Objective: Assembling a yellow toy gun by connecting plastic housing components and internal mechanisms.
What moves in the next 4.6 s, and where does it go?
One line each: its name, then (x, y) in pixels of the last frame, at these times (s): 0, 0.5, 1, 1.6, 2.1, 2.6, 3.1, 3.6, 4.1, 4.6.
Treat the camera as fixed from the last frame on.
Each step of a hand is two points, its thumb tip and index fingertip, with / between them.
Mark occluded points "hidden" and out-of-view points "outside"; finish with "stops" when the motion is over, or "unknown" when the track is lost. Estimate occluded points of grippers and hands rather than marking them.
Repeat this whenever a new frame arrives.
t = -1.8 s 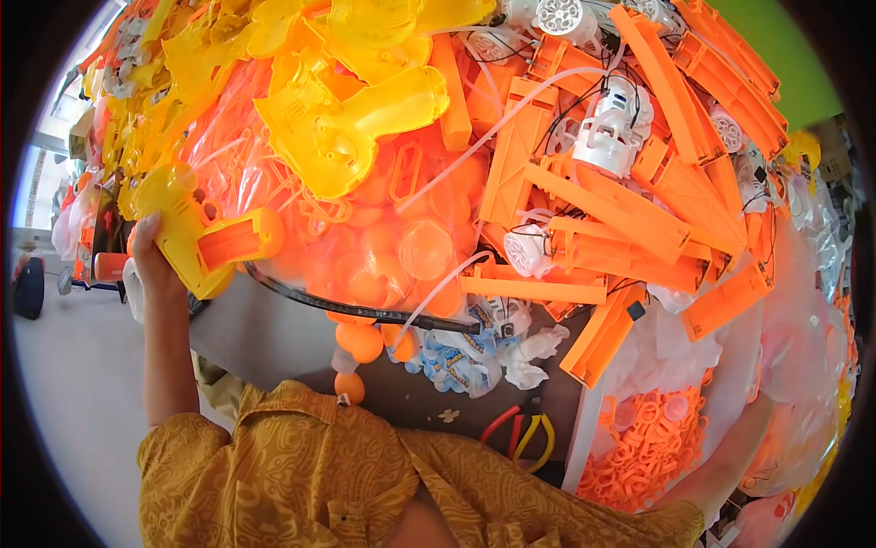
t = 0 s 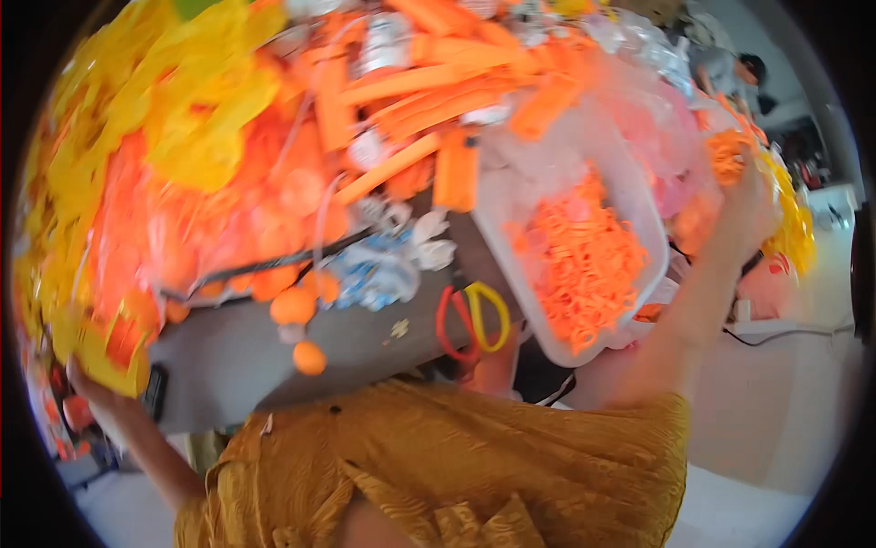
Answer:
yellow toy gun: (107, 349) (123, 353) (128, 357) (136, 365) (151, 361) (159, 376) (172, 369) (185, 383) (185, 413) (166, 369)
bunch of orange rings: (727, 156) (167, 406) (181, 317) (161, 357) stops
small orange ring: hidden hidden hidden (275, 389) (313, 379) (189, 313) (181, 339) (211, 372) (226, 407) (174, 344)
left hand: (67, 346)/(74, 310) (93, 377)/(91, 324) (97, 367)/(100, 317) (104, 375)/(106, 324) (121, 365)/(123, 309) (151, 388)/(157, 321) (179, 388)/(174, 324) (215, 422)/(180, 350) (219, 450)/(175, 373) (172, 393)/(164, 320)
right hand: (737, 142)/(740, 134) (234, 335)/(221, 290) (230, 318)/(211, 298) (274, 341)/(250, 328) (331, 387)/(320, 382) (212, 326)/(192, 271) (208, 354)/(172, 317) (225, 387)/(208, 361) (227, 420)/(227, 406) (172, 184)/(163, 176)

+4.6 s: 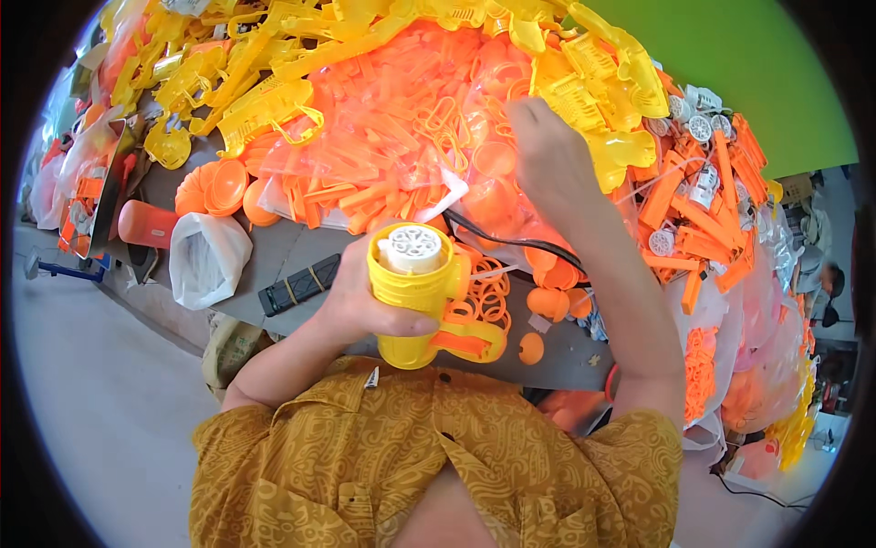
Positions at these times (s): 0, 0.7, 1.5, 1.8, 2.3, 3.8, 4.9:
yellow toy gun: (413, 290) (418, 282) (469, 308) (467, 308) (469, 323) (434, 357) (473, 325)
orange nozzle collar: hidden (519, 67) (473, 266) (495, 285) (494, 307) (452, 328) hidden
left hand: (426, 323)/(430, 238) (436, 314)/(434, 236) (491, 353)/(506, 287) (485, 370)/(514, 292) (477, 377)/(508, 305) (455, 384)/(462, 287) (457, 377)/(470, 277)
right hand: (517, 133)/(508, 116) (538, 72)/(536, 78) (479, 314)/(456, 237) (518, 323)/(472, 249) (514, 365)/(469, 295) (467, 368)/(453, 322) (509, 300)/(502, 255)

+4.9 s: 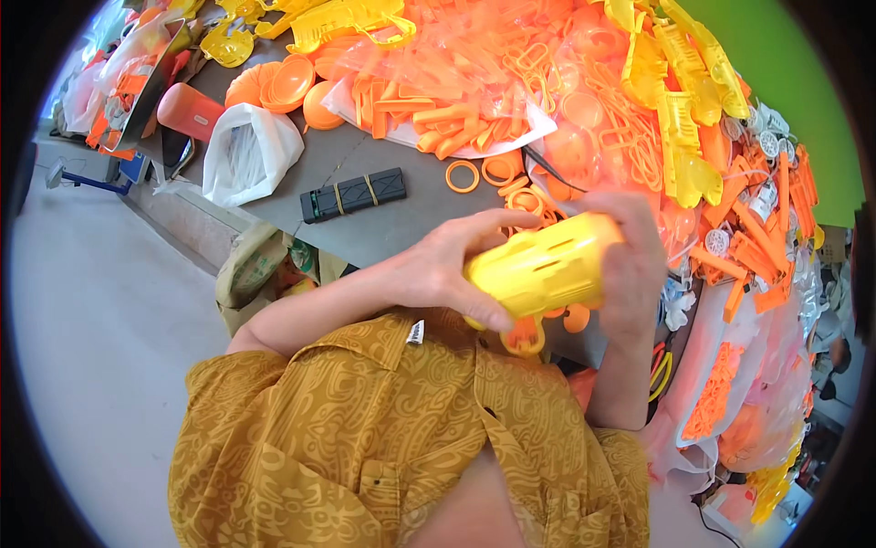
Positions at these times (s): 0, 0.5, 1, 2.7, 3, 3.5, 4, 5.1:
yellow toy gun: (541, 270) (520, 245) (524, 258) (495, 258) (509, 246) (532, 199) (547, 213) (512, 255)
orange nozzle collar: hidden (623, 247) (616, 253) hidden hidden (627, 211) (641, 220) (619, 286)
orange top rail strip: hidden hidden hidden (491, 221) (505, 200) (537, 154) (554, 171) (519, 217)
orange dome cap: hidden hidden hidden hidden hidden hidden (301, 79) (416, 239)
left hand: (512, 324)/(541, 222) (486, 250)/(488, 197) (433, 131)/(427, 118) (481, 291)/(487, 201) (487, 281)/(485, 182) (440, 210)/(408, 108) (298, 80)/(283, 63) (415, 168)/(502, 177)
right hand: (589, 247)/(585, 202) (629, 267)/(604, 211) (629, 268)/(599, 224) (555, 238)/(544, 214) (581, 230)/(565, 204) (629, 222)/(612, 180) (656, 233)/(630, 190) (605, 315)/(613, 241)

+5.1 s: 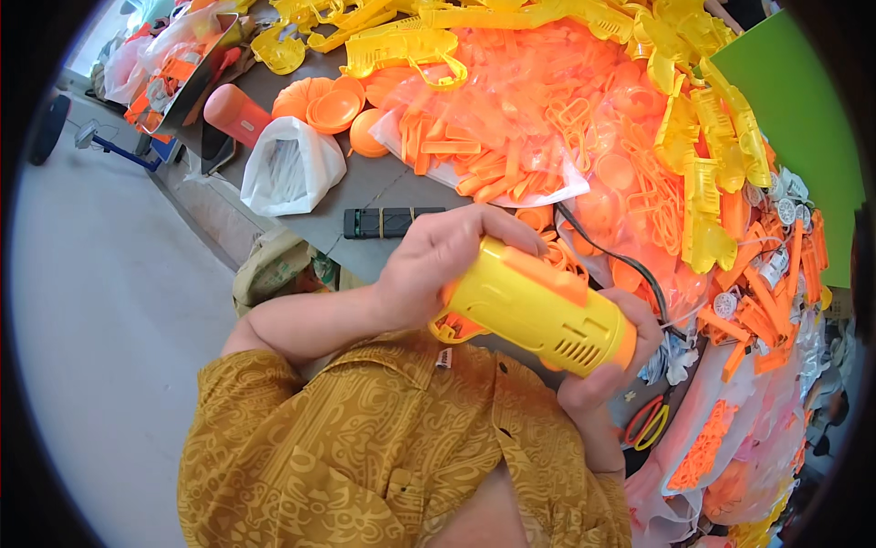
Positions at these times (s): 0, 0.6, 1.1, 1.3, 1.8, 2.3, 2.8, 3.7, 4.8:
yellow toy gun: (534, 308) (504, 385) (558, 270) (551, 233) (504, 274) (481, 307) (519, 292) (497, 292) (506, 289)
orange nozzle collar: (626, 344) (636, 332) (646, 321) (634, 277) (575, 315) (542, 331) (580, 311) hidden hidden
orange top rail strip: (545, 274) (519, 381) (577, 226) (584, 197) (536, 239) (492, 276) (528, 258) hidden (520, 260)
orange dome cap: (450, 285) (429, 367) (482, 226) (486, 191) (451, 234) (430, 283) (467, 275) (469, 285) hidden
left hand: (461, 224)/(534, 234) (542, 302)/(581, 305) (538, 117)/(592, 208) (501, 108)/(564, 177) (492, 279)/(508, 217) (459, 329)/(480, 265) (502, 311)/(505, 249) (494, 318)/(503, 261) (470, 282)/(488, 255)
right hand: (609, 370)/(626, 301) (583, 448)/(584, 405) (638, 320)/(630, 260) (678, 277)/(640, 216) (597, 298)/(578, 263) (516, 336)/(543, 303) (615, 280)/(627, 269) (520, 298)/(519, 288) (564, 323)/(577, 312)

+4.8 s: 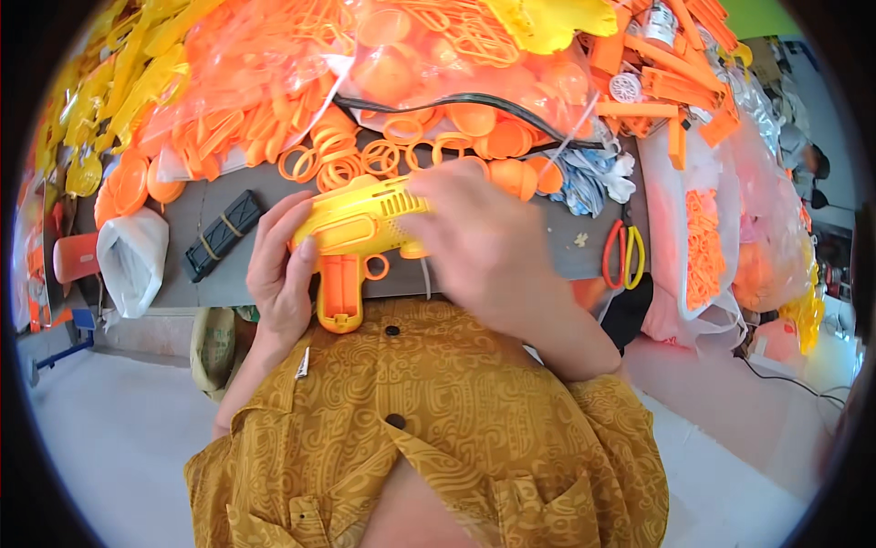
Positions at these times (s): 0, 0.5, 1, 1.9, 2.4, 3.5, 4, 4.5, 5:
yellow toy gun: (359, 222) (366, 220) (357, 215) (357, 215) (357, 215) (334, 228) (343, 224) (352, 220) (361, 226)
orange nozzle collar: hidden (435, 200) (437, 195) (437, 195) (437, 195) hidden hidden hidden (458, 197)
blue logo sticker: hidden hidden (479, 220) (366, 230) (368, 270) (356, 229) (358, 228) (358, 227) (333, 228)
white sticker backing: hidden hidden hidden hidden (339, 258) (344, 303) (346, 300) (344, 300) (312, 275)
left hand: (310, 243)/(310, 205) (284, 248)/(282, 202) (417, 250)/(440, 244) (365, 230)/(363, 233) (353, 271)/(352, 260) (329, 290)/(328, 283) (326, 288)/(324, 279) (325, 286)/(321, 280) (325, 275)/(325, 268)
right hand: (412, 219)/(418, 198) (583, 184)/(595, 177) (485, 255)/(487, 249) (393, 223)/(404, 218) (404, 276)/(384, 267) (368, 244)/(338, 199) (386, 244)/(382, 203) (408, 248)/(380, 212) (455, 236)/(483, 148)

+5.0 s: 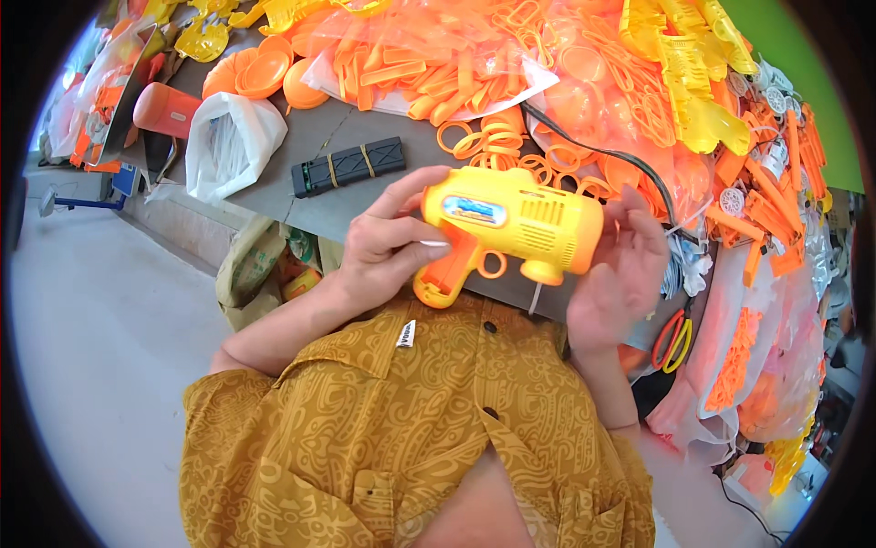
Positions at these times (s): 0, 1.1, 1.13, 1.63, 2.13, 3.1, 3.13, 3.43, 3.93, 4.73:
yellow toy gun: (506, 222) (483, 226) (480, 228) (532, 241) (516, 227) (515, 231) (515, 230) (516, 232) (515, 230) (544, 240)
orange nozzle collar: (589, 236) (433, 217) (433, 221) hidden hidden hidden hidden hidden hidden hidden
orange top rail strip: (504, 174) hidden hidden (527, 204) (514, 191) (514, 192) (514, 192) (512, 192) (517, 192) hidden
orange dome cap: (427, 203) hidden hidden (579, 243) (570, 228) hidden hidden hidden hidden (586, 237)
white sticker backing: (433, 244) (398, 263) (418, 268) (504, 281) (481, 288) (481, 294) (480, 293) (481, 295) (476, 290) (495, 295)
orange oval trim loop: hidden hidden hidden hidden (656, 145) (525, 227) (525, 227) (525, 232) (522, 234) (537, 237)
left hand: (443, 249)/(449, 243) (409, 278)/(406, 264) (423, 279)/(418, 265) (480, 261)/(487, 257) (466, 268)/(467, 261) (465, 271)/(468, 268) (466, 269)/(468, 267) (464, 268)/(460, 264) (463, 269)/(460, 263) (535, 267)/(540, 228)
right hand: (594, 268)/(639, 208) (477, 257)/(460, 230) (487, 244)/(472, 216) (613, 82)/(627, 82) (655, 132)/(647, 136) (555, 233)/(547, 228) (555, 232)/(547, 228) (551, 225)/(547, 221) (553, 240)/(551, 224) (636, 260)/(635, 256)

